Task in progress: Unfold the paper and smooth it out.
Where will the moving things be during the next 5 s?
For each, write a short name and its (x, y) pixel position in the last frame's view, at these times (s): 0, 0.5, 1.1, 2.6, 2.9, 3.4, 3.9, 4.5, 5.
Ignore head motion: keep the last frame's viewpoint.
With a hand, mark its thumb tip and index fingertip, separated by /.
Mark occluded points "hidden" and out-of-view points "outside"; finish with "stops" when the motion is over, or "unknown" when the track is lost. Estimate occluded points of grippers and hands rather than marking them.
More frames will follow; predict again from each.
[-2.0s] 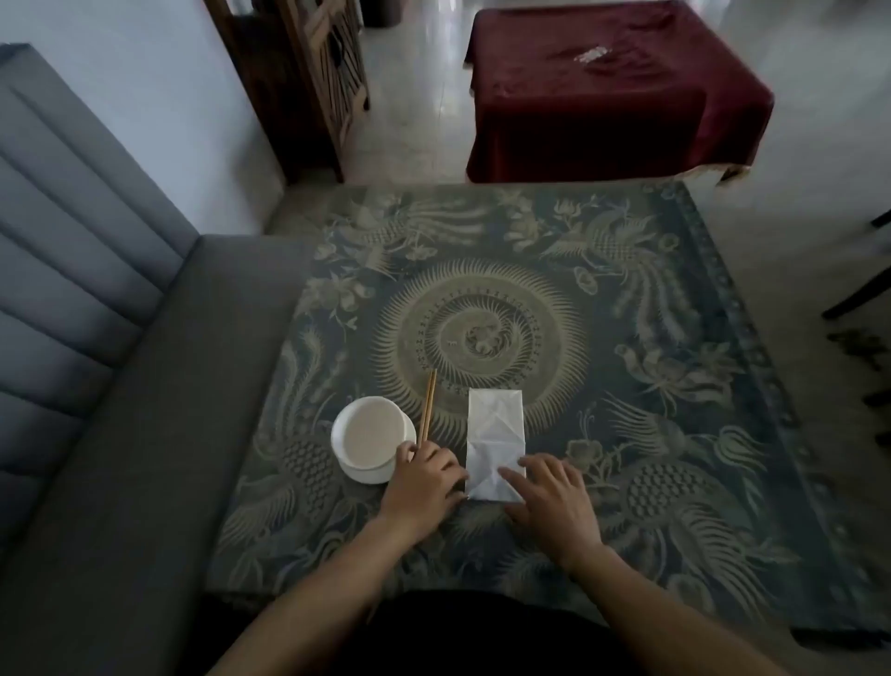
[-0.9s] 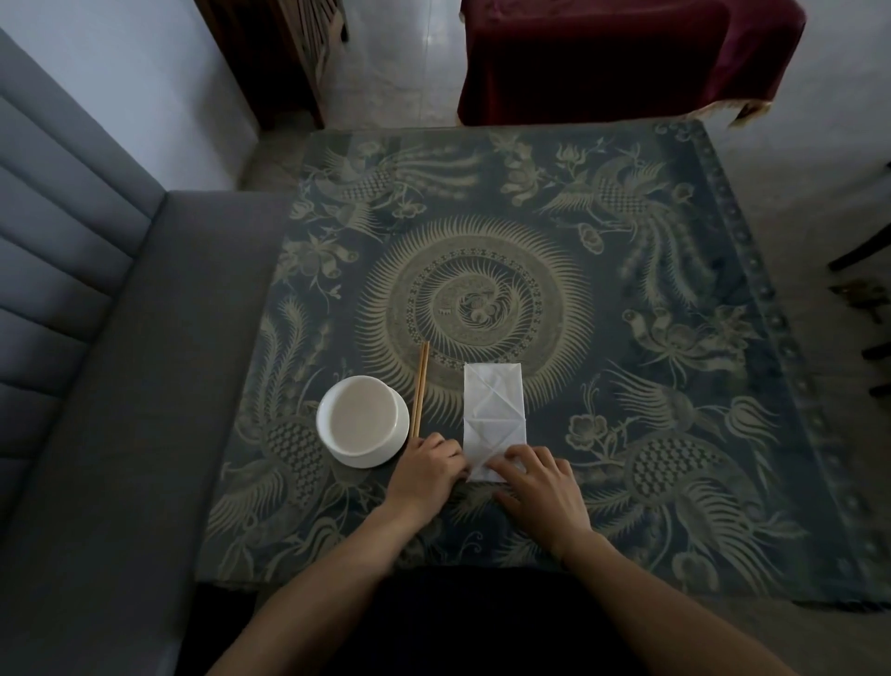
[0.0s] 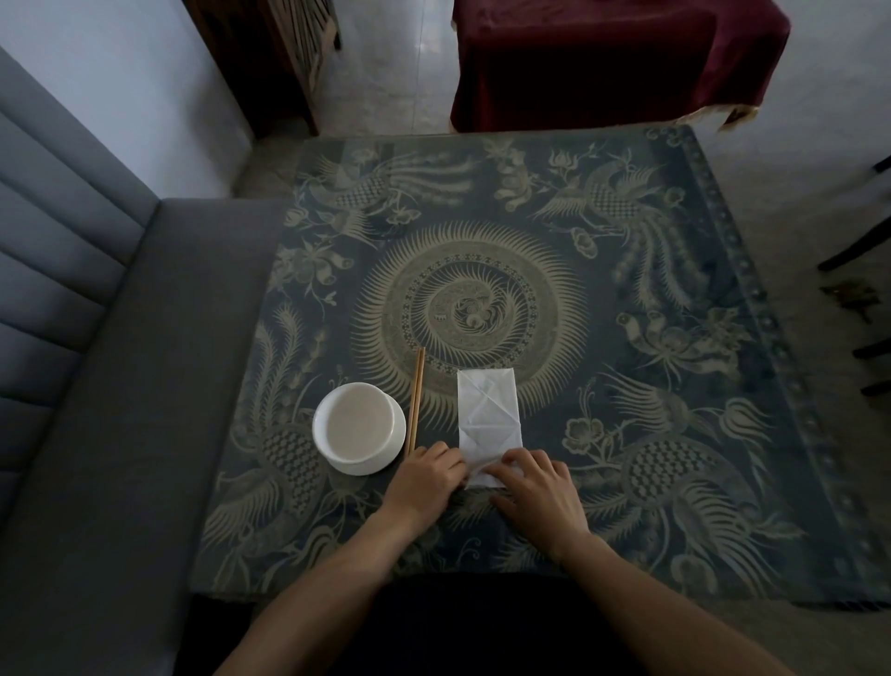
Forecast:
white paper napkin: (490, 425) (491, 419) (494, 423) (513, 436) stops
left hand: (455, 481)/(458, 479) (475, 460)/(479, 457) (487, 501)/(485, 471) (483, 447)/(479, 431) (506, 431)/(503, 398) (505, 425)/(491, 387) (499, 421)/(480, 378) (485, 406)/(470, 369) (504, 456)/(490, 417)
right hand: (491, 497)/(487, 468) (482, 478)/(489, 451) (514, 443)/(519, 458) (559, 447)/(567, 431) (523, 434)/(526, 394) (520, 433)/(536, 395) (540, 424)/(556, 383) (537, 406)/(550, 369) (520, 466)/(535, 427)

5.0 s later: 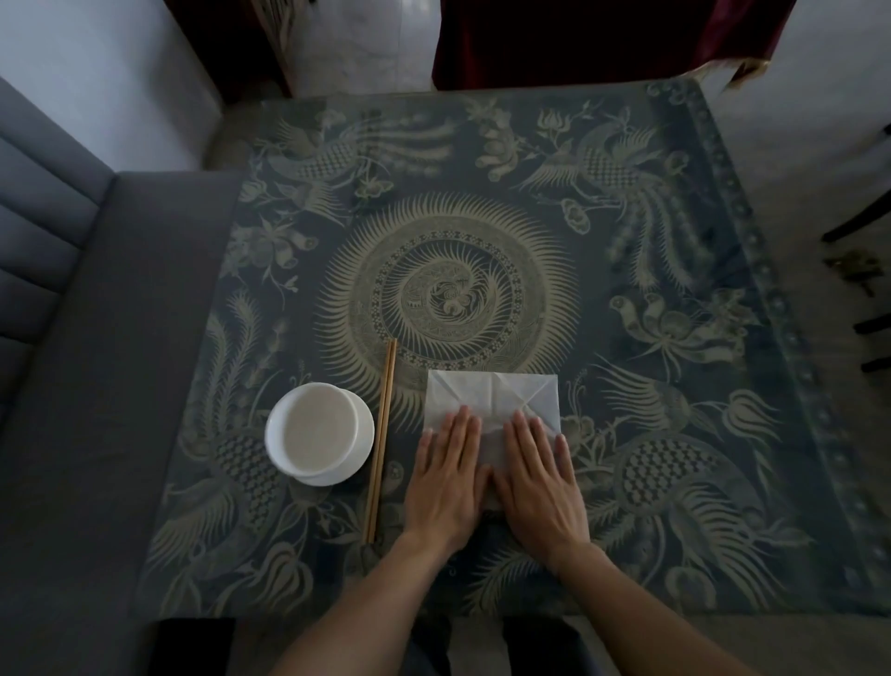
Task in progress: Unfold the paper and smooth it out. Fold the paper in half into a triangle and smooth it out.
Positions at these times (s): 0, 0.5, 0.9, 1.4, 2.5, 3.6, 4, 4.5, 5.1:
white paper napkin: (491, 436) (492, 438) (500, 441) (494, 439) (489, 410) (514, 427) (511, 429) (506, 430) (498, 433)
left hand: (483, 461)/(468, 417) (454, 472)/(430, 427) (465, 462)/(437, 415) (450, 389)/(435, 356) (465, 345)/(461, 347) (513, 467)/(516, 463) (513, 488)/(518, 467) (493, 457)/(491, 426) (493, 465)/(477, 414)
right hand: (501, 471)/(518, 426) (547, 473)/(570, 422) (568, 468)/(587, 416) (531, 474)/(519, 426) (508, 459)/(503, 415) (548, 519)/(536, 477) (553, 527)/(539, 486) (523, 451)/(524, 412) (500, 446)/(508, 397)

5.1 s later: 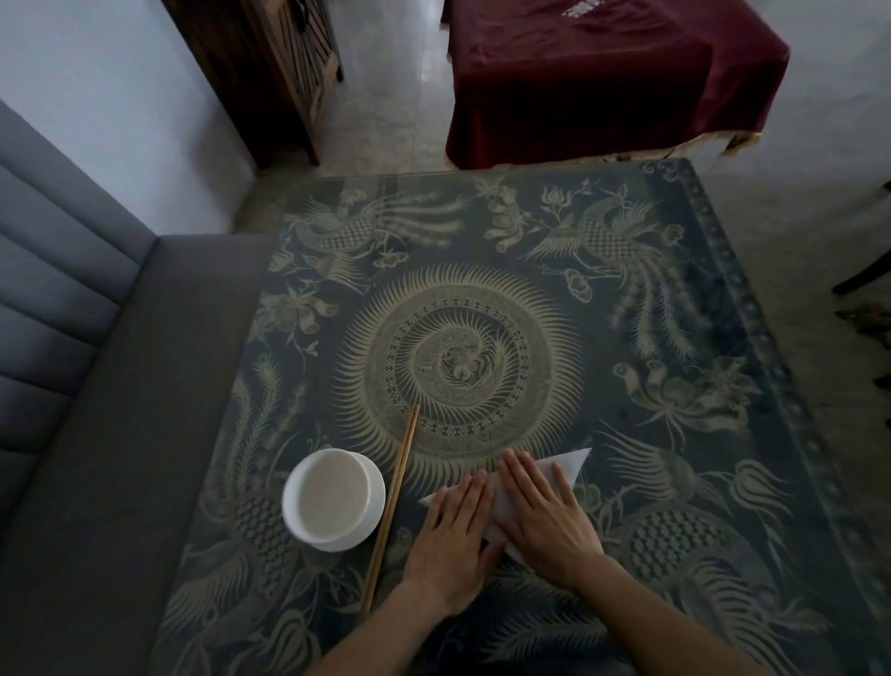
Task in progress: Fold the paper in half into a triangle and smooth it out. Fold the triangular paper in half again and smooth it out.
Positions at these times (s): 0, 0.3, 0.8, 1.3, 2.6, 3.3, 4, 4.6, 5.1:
white paper napkin: (505, 500) (512, 504) (509, 501) (510, 507) (523, 505) (545, 517) (542, 496) (547, 499) (552, 506)
left hand: (500, 534)/(485, 480) (489, 536)/(478, 482) (507, 530)/(498, 478) (475, 544)/(450, 497) (502, 533)/(504, 488) (580, 459)/(579, 439) (582, 438)/(577, 430) (557, 468)/(562, 453) (531, 525)/(537, 518)
right hand: (507, 515)/(514, 463) (565, 482)/(587, 439) (519, 513)/(525, 463) (531, 527)/(566, 454) (531, 570)/(547, 503) (533, 605)/(523, 559) (559, 571)/(550, 536) (571, 558)/(562, 519) (570, 587)/(561, 538)

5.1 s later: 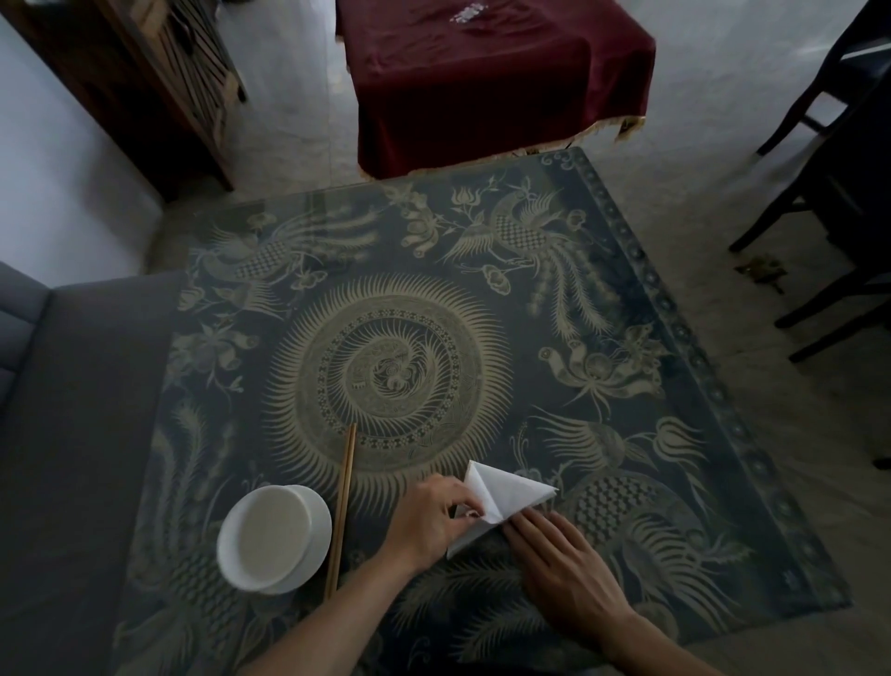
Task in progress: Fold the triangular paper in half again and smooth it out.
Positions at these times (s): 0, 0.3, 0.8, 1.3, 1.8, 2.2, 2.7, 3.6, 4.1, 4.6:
left hand: (477, 520)/(482, 513) (477, 535)/(475, 525) (461, 577)/(460, 548) (468, 533)/(466, 506) (483, 521)/(473, 468) (482, 522)/(472, 469) (477, 575)/(471, 518) (485, 528)/(472, 473) (490, 534)/(480, 477) (480, 580)/(487, 522)
right hand: (525, 572)/(510, 526) (528, 583)/(511, 534) (503, 551)/(500, 500) (494, 550)/(497, 491) (483, 531)/(489, 481) (550, 520)/(562, 479) (490, 529)/(487, 475) (490, 533)/(504, 481) (530, 524)/(542, 473) (512, 534)/(523, 479)

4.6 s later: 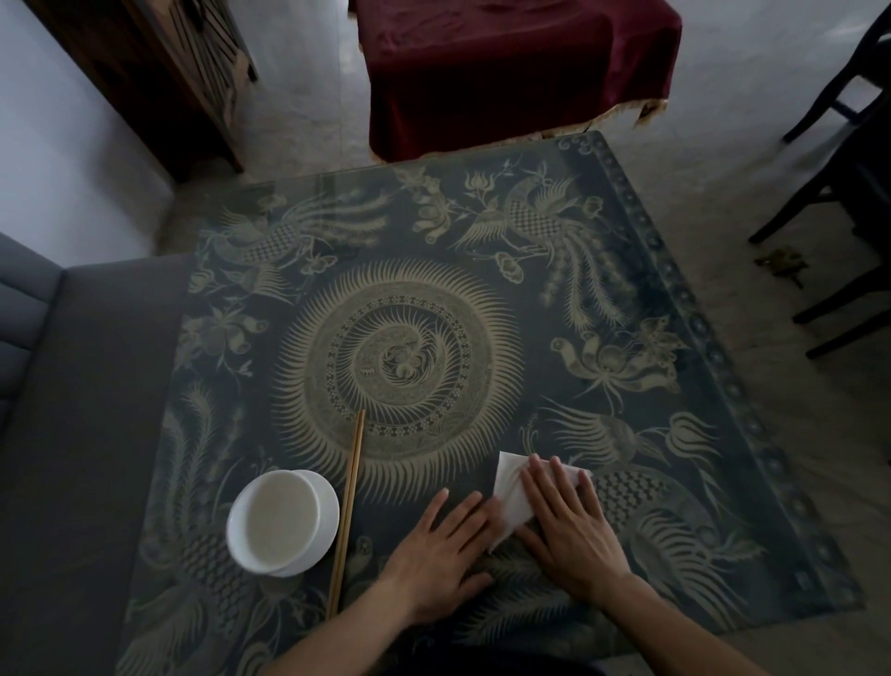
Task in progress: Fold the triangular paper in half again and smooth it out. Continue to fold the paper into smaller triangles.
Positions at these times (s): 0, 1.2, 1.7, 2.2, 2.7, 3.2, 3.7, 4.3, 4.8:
white paper napkin: (522, 491) (486, 514) (486, 506) (486, 508) (485, 509) (477, 500) (485, 505) (494, 516) (486, 513)
left hand: (486, 570)/(495, 512) (468, 506)/(446, 516) (497, 459)/(489, 426) (496, 445)/(493, 447) (496, 448)/(488, 444) (467, 478)/(467, 465) (480, 486)/(483, 482) (487, 545)/(493, 533) (473, 549)/(475, 510)
right hand: (520, 525)/(532, 470) (492, 506)/(521, 440) (499, 571)/(490, 538) (503, 575)/(491, 545) (501, 570)/(491, 545) (499, 566)/(486, 534) (500, 562)/(489, 531) (540, 588)/(521, 569) (504, 551)/(496, 512)

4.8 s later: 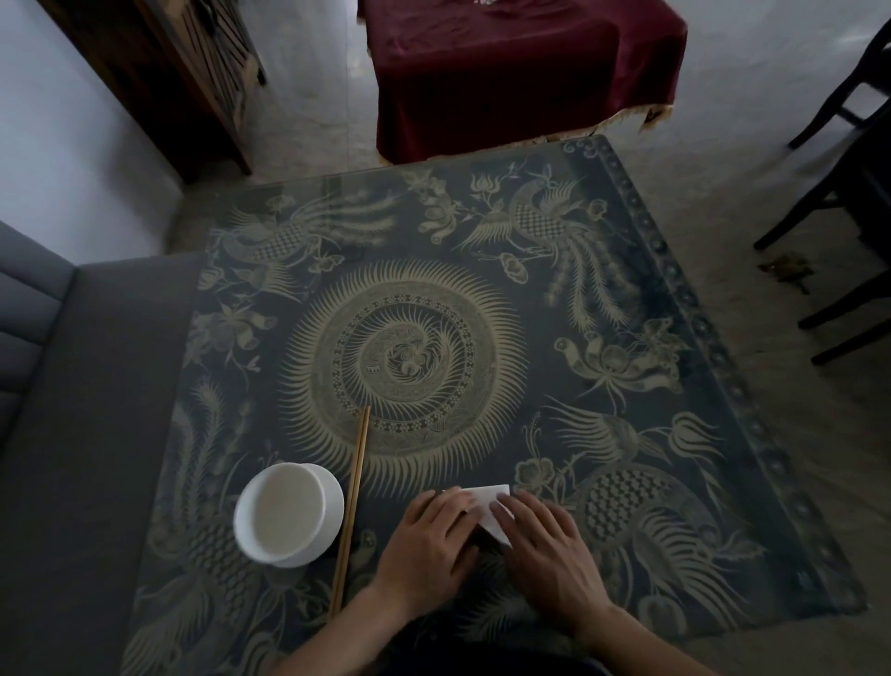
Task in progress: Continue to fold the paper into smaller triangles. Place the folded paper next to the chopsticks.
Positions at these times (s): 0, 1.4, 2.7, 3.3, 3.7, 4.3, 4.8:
white paper napkin: (489, 509) (485, 506) (487, 506) (486, 506) (487, 506) (488, 515) (474, 451)
left hand: (476, 544)/(478, 506) (468, 556)/(459, 495) (445, 534)/(435, 485) (447, 533)/(436, 483) (464, 503)/(448, 477) (469, 493)/(463, 485) (467, 444)/(460, 449)
right hand: (507, 546)/(499, 508) (504, 585)/(490, 522) (493, 552)/(503, 492) (528, 596)/(508, 544) (492, 505)/(494, 465) (485, 498)/(489, 478) (478, 452)/(476, 438)

